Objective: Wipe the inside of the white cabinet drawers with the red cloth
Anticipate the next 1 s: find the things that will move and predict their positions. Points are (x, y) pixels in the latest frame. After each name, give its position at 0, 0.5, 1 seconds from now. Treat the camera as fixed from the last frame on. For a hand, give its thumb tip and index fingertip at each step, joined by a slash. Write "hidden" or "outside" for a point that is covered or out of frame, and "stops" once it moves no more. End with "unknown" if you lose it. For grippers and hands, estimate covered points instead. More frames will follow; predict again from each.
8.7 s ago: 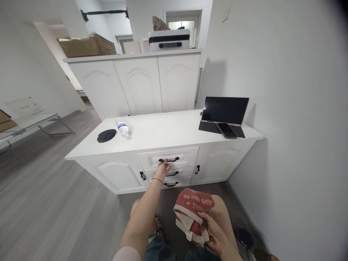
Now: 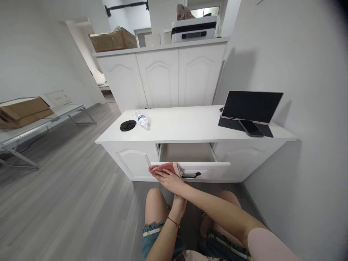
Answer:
red cloth with cream trim: (166, 170) (184, 171) (218, 173)
left hand: (185, 188)/(191, 189) (185, 196)/(183, 194) (184, 174)/(182, 177)
right hand: (163, 180)/(153, 178) (178, 183)/(172, 179) (215, 181)/(205, 177)

